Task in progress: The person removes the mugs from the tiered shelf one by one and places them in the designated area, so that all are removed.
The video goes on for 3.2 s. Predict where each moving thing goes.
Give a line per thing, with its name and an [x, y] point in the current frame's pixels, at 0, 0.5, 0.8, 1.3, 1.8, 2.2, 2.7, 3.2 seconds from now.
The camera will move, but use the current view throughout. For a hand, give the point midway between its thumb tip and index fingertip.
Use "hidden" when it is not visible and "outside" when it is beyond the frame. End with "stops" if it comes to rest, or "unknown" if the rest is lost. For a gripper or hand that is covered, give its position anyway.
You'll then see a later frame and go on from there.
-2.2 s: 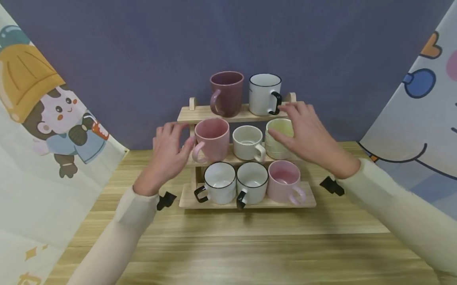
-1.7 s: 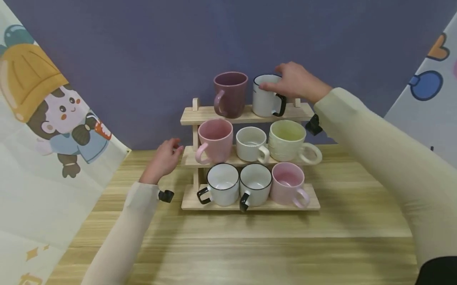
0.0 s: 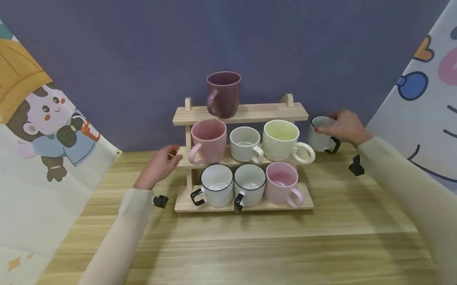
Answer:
white mug with black rim and handle: [322, 134] [311, 144] stops
left hand: [181, 152] [181, 152] [180, 152] [181, 152] [180, 152] [181, 152] [177, 138] [220, 79]
right hand: [326, 123] [315, 137] [313, 138] [315, 138] [317, 134] [308, 140] [304, 143] [305, 145]

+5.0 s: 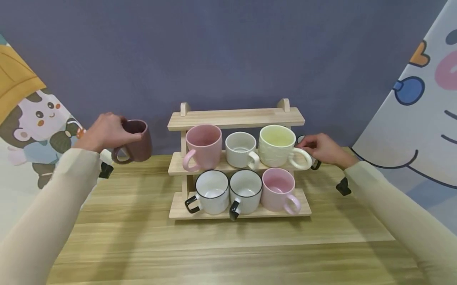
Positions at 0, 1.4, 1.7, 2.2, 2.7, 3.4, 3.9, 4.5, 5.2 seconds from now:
dark maroon mug: [136, 141] [167, 154] stops
dusty pink tall mug: [204, 146] [204, 146] [204, 146] [204, 146] [205, 147] [199, 145] [173, 145] [138, 169] [157, 181]
left hand: [134, 135] [163, 147] [155, 145] [179, 134] [209, 136] [202, 136] [172, 133] [135, 160] [157, 175]

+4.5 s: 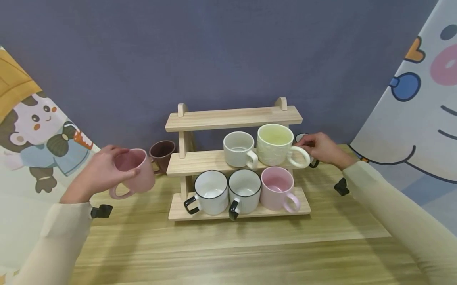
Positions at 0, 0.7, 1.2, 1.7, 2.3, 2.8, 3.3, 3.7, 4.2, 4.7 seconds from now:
dusty pink tall mug: [136, 170] [155, 182] [156, 180] [155, 176] stops
small plain white mug: [239, 149] [239, 149] [239, 149] [239, 149] [239, 149] [239, 149] [239, 149] [239, 150] [230, 146] [199, 140]
left hand: [133, 161] [155, 177] [155, 173] [154, 172] [159, 166] [206, 147] [242, 143] [245, 150] [234, 143] [201, 131]

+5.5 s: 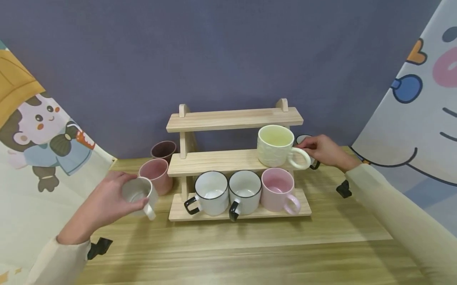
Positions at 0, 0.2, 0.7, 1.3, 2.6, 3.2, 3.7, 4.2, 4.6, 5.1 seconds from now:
small plain white mug: [140, 195] [145, 209] [149, 214] [148, 214] [154, 204] stops
pale yellow textured mug: [276, 146] [276, 146] [276, 146] [276, 146] [276, 146] [276, 146] [275, 145] [284, 144] [334, 156] [313, 169]
left hand: [141, 190] [146, 204] [152, 211] [146, 208] [152, 182] [176, 168] stops
right hand: [301, 151] [301, 151] [301, 151] [301, 151] [301, 151] [302, 150] [282, 136] [286, 136] [337, 152] [316, 166]

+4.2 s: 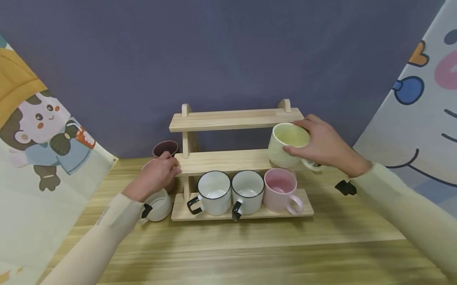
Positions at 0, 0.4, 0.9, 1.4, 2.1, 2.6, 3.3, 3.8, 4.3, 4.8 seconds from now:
pale yellow textured mug: [288, 145] [339, 156] [316, 170] [317, 169] [319, 167] stops
light pink mug: [280, 189] [280, 189] [280, 189] [280, 189] [280, 189] [279, 190] [300, 196] [339, 196] [333, 191] [334, 190]
right hand: [291, 137] [341, 153] [318, 167] [322, 165] [326, 155] [284, 183] [302, 190] [340, 190] [338, 185] [334, 180]

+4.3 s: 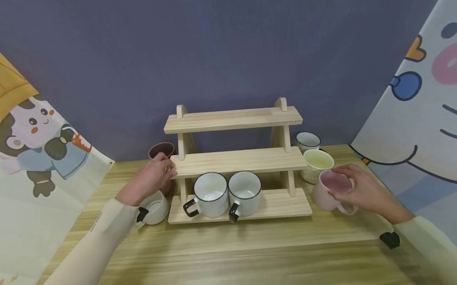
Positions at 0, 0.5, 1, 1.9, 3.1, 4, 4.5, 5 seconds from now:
white mug with black rim and handle: [244, 193] [244, 193] [244, 193] [244, 194] [334, 211] [343, 216] [346, 216] [349, 216]
right hand: [336, 183] [332, 179] [293, 181] [240, 187] [332, 209] [346, 213] [355, 213] [353, 208]

